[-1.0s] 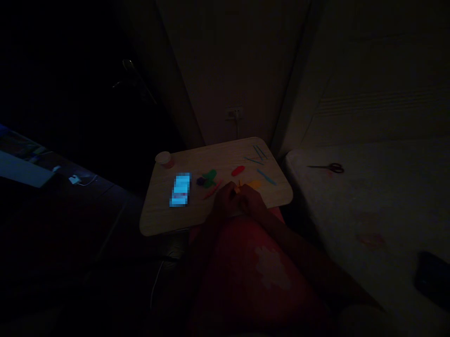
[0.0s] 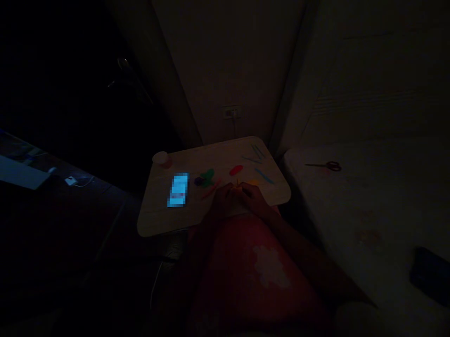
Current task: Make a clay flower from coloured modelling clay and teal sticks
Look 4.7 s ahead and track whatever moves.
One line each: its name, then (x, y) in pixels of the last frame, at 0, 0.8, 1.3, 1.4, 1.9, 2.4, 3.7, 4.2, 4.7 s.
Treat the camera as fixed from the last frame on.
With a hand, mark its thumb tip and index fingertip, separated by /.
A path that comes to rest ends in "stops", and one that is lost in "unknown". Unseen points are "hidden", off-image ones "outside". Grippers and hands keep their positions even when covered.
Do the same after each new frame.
small lump of orange modelling clay: (238, 188) (237, 187) (238, 187) (237, 187) (236, 187) (238, 188) (246, 182) (241, 184) (240, 189)
left hand: (237, 188)/(234, 196) (229, 184)/(232, 190) (237, 188)/(232, 190) (238, 190)/(234, 189) (239, 190)/(239, 196) (237, 189)/(240, 192) (230, 185)/(232, 184) (233, 187)/(233, 181) (243, 197)/(241, 186)
right hand: (235, 191)/(235, 194) (242, 186)/(237, 189) (240, 187)/(235, 188) (239, 188)/(233, 189) (239, 192)/(229, 184) (233, 197)/(233, 187) (266, 176)/(264, 181) (242, 186)/(242, 187) (241, 186)/(241, 192)

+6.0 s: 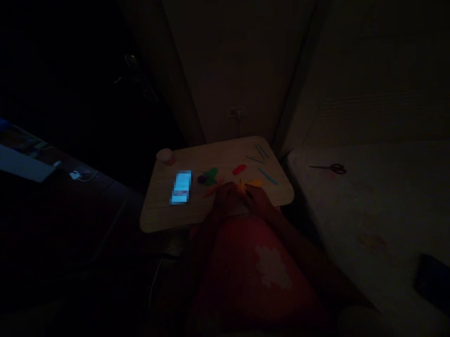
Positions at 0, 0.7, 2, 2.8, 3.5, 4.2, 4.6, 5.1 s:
left hand: (237, 186)/(236, 196) (239, 189)/(242, 191) (240, 189)/(243, 182) (244, 192)/(244, 189) (242, 190)/(245, 186) (242, 188)/(239, 190) (242, 188)/(238, 196) (239, 185)/(234, 194)
right hand: (239, 193)/(239, 196) (239, 193)/(241, 199) (247, 186)/(245, 193) (242, 192)/(235, 192) (244, 194)/(236, 191) (240, 193)/(237, 195) (241, 193)/(239, 200) (244, 188)/(244, 197)

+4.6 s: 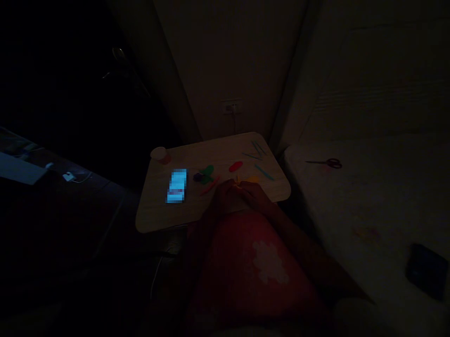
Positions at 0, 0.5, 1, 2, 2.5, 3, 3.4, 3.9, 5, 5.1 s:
left hand: (238, 186)/(235, 194) (235, 183)/(231, 192) (237, 186)/(235, 186) (234, 180)/(231, 182) (236, 184)/(235, 187) (238, 186)/(237, 189) (240, 189)/(240, 190) (235, 182)/(231, 181) (234, 181)/(235, 186) (231, 179)/(235, 185)
right hand: (237, 191)/(236, 197) (240, 186)/(241, 194) (240, 187)/(241, 187) (243, 183)/(242, 183) (239, 187)/(240, 186) (238, 187)/(241, 188) (241, 186)/(240, 185) (241, 184)/(241, 185) stops

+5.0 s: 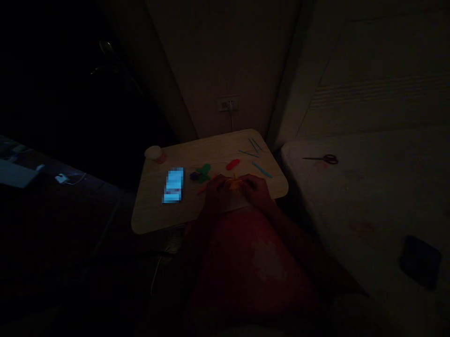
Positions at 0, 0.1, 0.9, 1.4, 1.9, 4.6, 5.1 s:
left hand: (231, 179)/(233, 184) (228, 177)/(232, 183) (234, 182)/(234, 187) (233, 181)/(231, 183) (236, 186)/(232, 188) (199, 166)/(208, 153) (198, 172)/(213, 163)
right hand: (239, 182)/(237, 183) (241, 180)/(239, 181) (244, 177)/(240, 179) (240, 182)/(240, 182) (237, 187)/(240, 188) (182, 212)/(179, 175) (202, 200)/(204, 162)

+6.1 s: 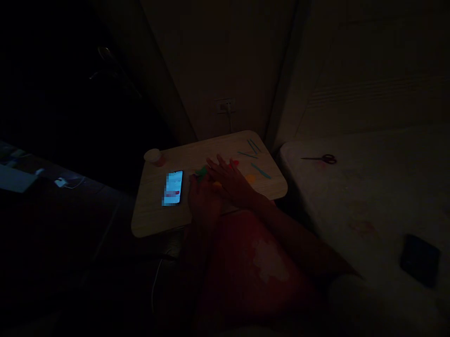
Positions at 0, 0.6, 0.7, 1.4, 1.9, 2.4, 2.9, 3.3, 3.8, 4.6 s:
small lump of orange modelling clay: (217, 186) (233, 177) (233, 177) (231, 181) (232, 183) (237, 193) (236, 188) (237, 187) (237, 193) (238, 193)
left hand: (193, 172)/(213, 165) (226, 180)/(225, 176) (229, 183)/(227, 174) (230, 182)/(228, 176) (225, 183)/(222, 181) (236, 196)/(237, 197) (237, 195)/(237, 198) (237, 195)/(235, 198) (236, 199)/(239, 197) (235, 200)/(240, 196)
right hand: (210, 188)/(203, 170) (230, 176)/(231, 185) (232, 174)/(232, 185) (232, 185)/(228, 179) (240, 190)/(241, 184) (242, 195)/(241, 196) (241, 189)/(240, 186) (243, 188)/(242, 188) (244, 202)/(237, 193) (246, 203)/(235, 194)

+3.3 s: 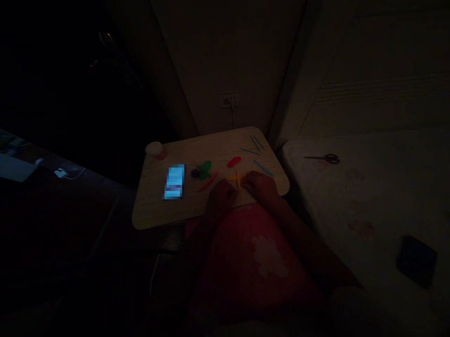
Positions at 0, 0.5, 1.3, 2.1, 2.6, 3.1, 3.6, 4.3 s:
right hand: (244, 184)/(243, 184) (245, 198)/(238, 189) (247, 199)/(235, 190) (246, 203)/(236, 190) (248, 202)/(237, 190) (246, 199)/(238, 188) stops

